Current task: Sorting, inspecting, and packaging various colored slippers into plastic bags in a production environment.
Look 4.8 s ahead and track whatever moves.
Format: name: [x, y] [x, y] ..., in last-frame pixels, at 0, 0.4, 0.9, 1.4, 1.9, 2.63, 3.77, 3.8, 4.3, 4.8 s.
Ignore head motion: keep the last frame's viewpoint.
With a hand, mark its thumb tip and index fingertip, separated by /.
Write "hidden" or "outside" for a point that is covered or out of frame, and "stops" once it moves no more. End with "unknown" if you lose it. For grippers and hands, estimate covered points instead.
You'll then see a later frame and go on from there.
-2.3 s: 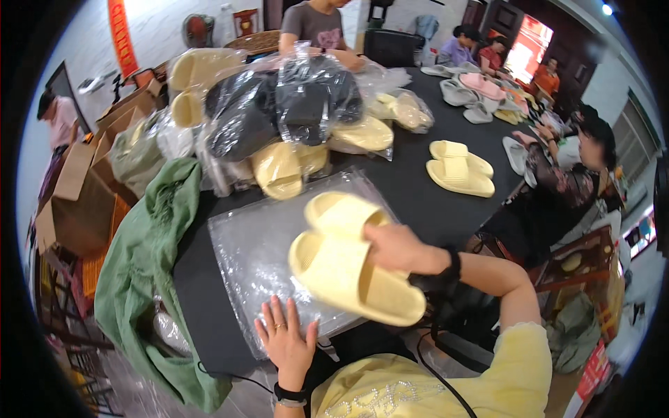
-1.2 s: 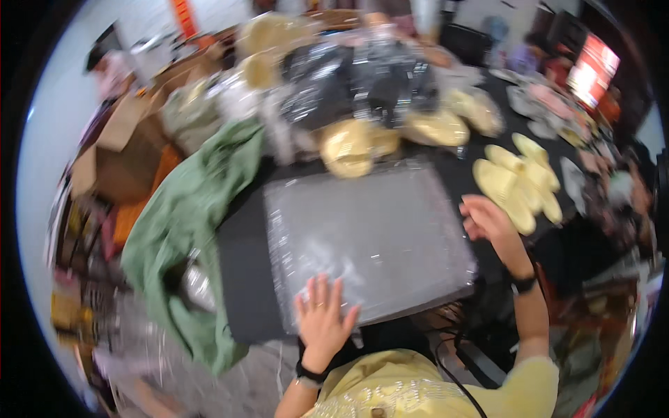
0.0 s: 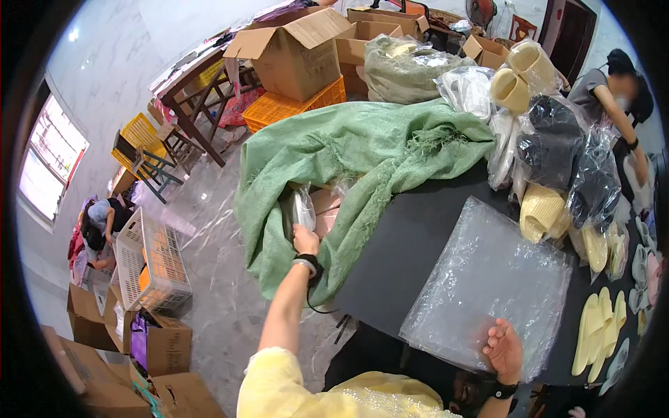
pair of white slippers: [303, 209] [242, 167] [464, 251] [505, 285] stops
clear plastic bag: [303, 209] [245, 175] [474, 271] [504, 292] [503, 295] [500, 301] stops
left hand: [309, 232]/[297, 226] [230, 212]/[210, 188] [415, 295]/[416, 271] [470, 376]/[480, 363] [416, 302]/[414, 283] [415, 307]/[415, 300] [389, 327]/[387, 324] [389, 329]/[387, 327] [388, 352]/[399, 351] [403, 395]/[414, 396]
right hand: [512, 328]/[500, 321] [509, 331]/[497, 319] [524, 372]/[507, 336] [566, 306]/[567, 294] [564, 295]/[557, 306] [555, 339]/[545, 335] [420, 372]/[429, 355] [418, 369]/[427, 351] [490, 417]/[487, 416] outside

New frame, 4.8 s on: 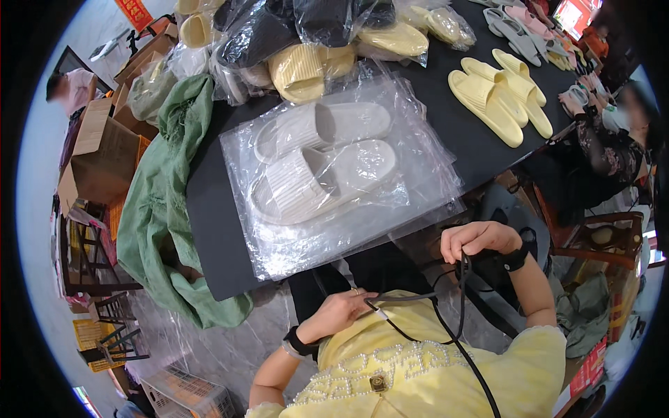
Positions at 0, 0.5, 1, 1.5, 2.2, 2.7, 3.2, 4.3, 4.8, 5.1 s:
left hand: [363, 313]/[374, 305] [352, 323]/[367, 310] [277, 345]/[280, 335] [263, 267]/[256, 252] [289, 240]/[256, 222] [263, 246]/[257, 235] [270, 251]/[268, 234] [265, 251]/[255, 239] [275, 263]/[256, 256] [272, 263]/[262, 263]
right hand: [466, 254]/[464, 263] [397, 289]/[384, 293] [381, 272]/[385, 278] [422, 295]/[412, 283] [444, 102]/[423, 112] [404, 170]/[403, 177] [418, 151]/[411, 135] [438, 149]/[441, 147] [443, 177]/[444, 173] [449, 181]/[447, 177]

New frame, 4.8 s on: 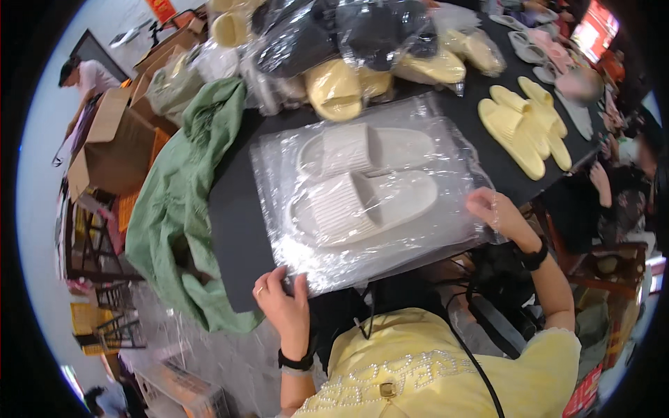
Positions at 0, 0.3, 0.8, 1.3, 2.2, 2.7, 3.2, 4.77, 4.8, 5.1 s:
pair of white slippers: [363, 183] [363, 183] [363, 183] [363, 183] [368, 184] [519, 122] [329, 243] [489, 123] [489, 123] [500, 130]
clear plastic bag: [373, 193] [375, 194] [366, 202] [373, 198] [375, 195] [371, 179] stops
left hand: [301, 278]/[282, 271] [297, 278]/[287, 277] [291, 294]/[283, 290] [321, 257]/[288, 231] [350, 261]/[302, 231] [355, 261]/[297, 234] [346, 278]/[313, 245] [322, 260]/[275, 228] [320, 258]/[275, 227] [314, 254]/[270, 225]
right hand: [472, 208]/[472, 203] [477, 213]/[475, 208] [465, 218]/[465, 210] [459, 240]/[455, 239] [384, 192]/[381, 180] [537, 127]/[541, 128] [349, 241]/[351, 238] [482, 114]/[484, 113] [483, 113]/[485, 111] [441, 126]/[446, 129]

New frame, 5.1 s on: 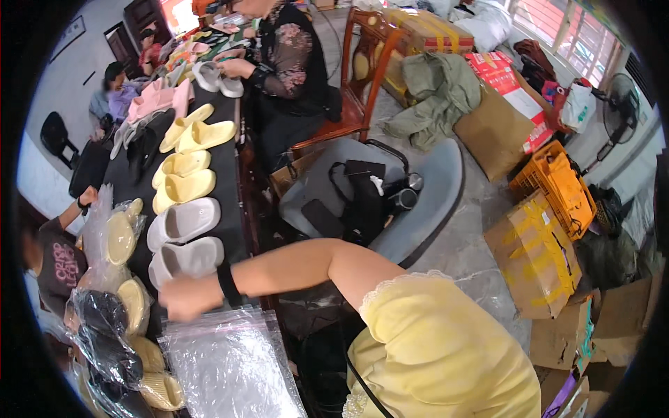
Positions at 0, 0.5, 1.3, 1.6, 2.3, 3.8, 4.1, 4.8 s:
pair of black slippers: [117, 397] [117, 397] [117, 397] [117, 397] [102, 394] [244, 407] [228, 404] [236, 404]
clear plastic bag: [117, 397] [117, 397] [117, 397] [117, 397] [102, 394] [243, 406] stops
left hand: outside [297, 417]/outside [319, 413]/outside outside unknown
right hand: [181, 316]/[184, 308] [217, 316]/[216, 312] [226, 386]/[224, 389] [231, 379]/[228, 381] [217, 357]/[214, 363] [193, 286]/[178, 278] unknown

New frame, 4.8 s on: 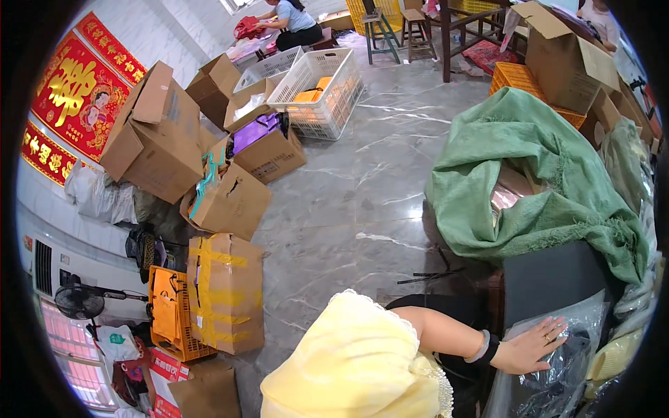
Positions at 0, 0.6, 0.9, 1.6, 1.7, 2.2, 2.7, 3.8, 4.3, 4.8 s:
pair of black slippers: [554, 378] [554, 378] [554, 378] [554, 378] [554, 378] [554, 378] [554, 378] [554, 381] hidden [570, 372]
clear plastic bag: [552, 374] [552, 374] [552, 374] [547, 384] [547, 384] [546, 382] [547, 387] [573, 397] hidden hidden
left hand: [545, 369]/[563, 336] [541, 371]/[562, 338] [533, 368]/[561, 338] [532, 360]/[555, 332] stops
right hand: outside outside outside outside/[541, 415] outside outside outside [540, 378]/[546, 385] unknown

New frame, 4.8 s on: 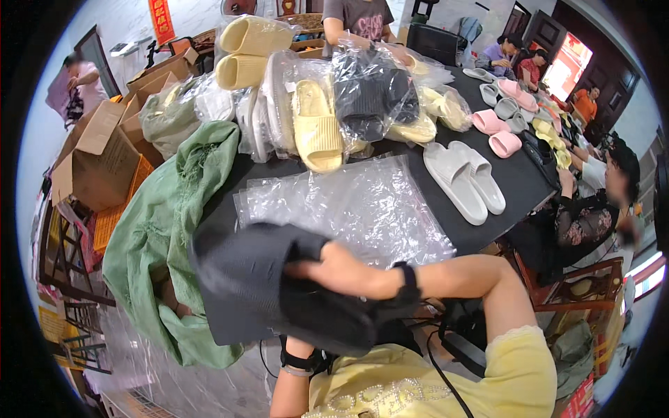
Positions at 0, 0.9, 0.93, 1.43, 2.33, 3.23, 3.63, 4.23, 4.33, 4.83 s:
pair of black slippers: [282, 284] [308, 262] [307, 261] [348, 226] [449, 181] [449, 181] [449, 181] [449, 181] [449, 181] hidden
bagged pair of black slippers: [374, 94] [374, 94] [374, 94] [374, 94] [374, 94] [356, 245] [356, 247] [339, 244] stops
left hand: [326, 299]/[298, 275] [323, 291]/[301, 272] [323, 291]/[301, 273] [322, 287]/[285, 264] [321, 289]/[285, 269] [317, 303]/[292, 269] [298, 295]/[285, 280] [273, 294]/[258, 283] [285, 299]/[270, 282] [321, 279]/[285, 262]
right hand: [295, 263]/[291, 244] [310, 261]/[320, 246] [303, 261]/[314, 247] [340, 223]/[356, 220] [425, 158]/[434, 142] [394, 202]/[391, 185] [417, 208]/[426, 198] [435, 171]/[422, 174] [433, 190]/[416, 194] [455, 206]/[435, 204]

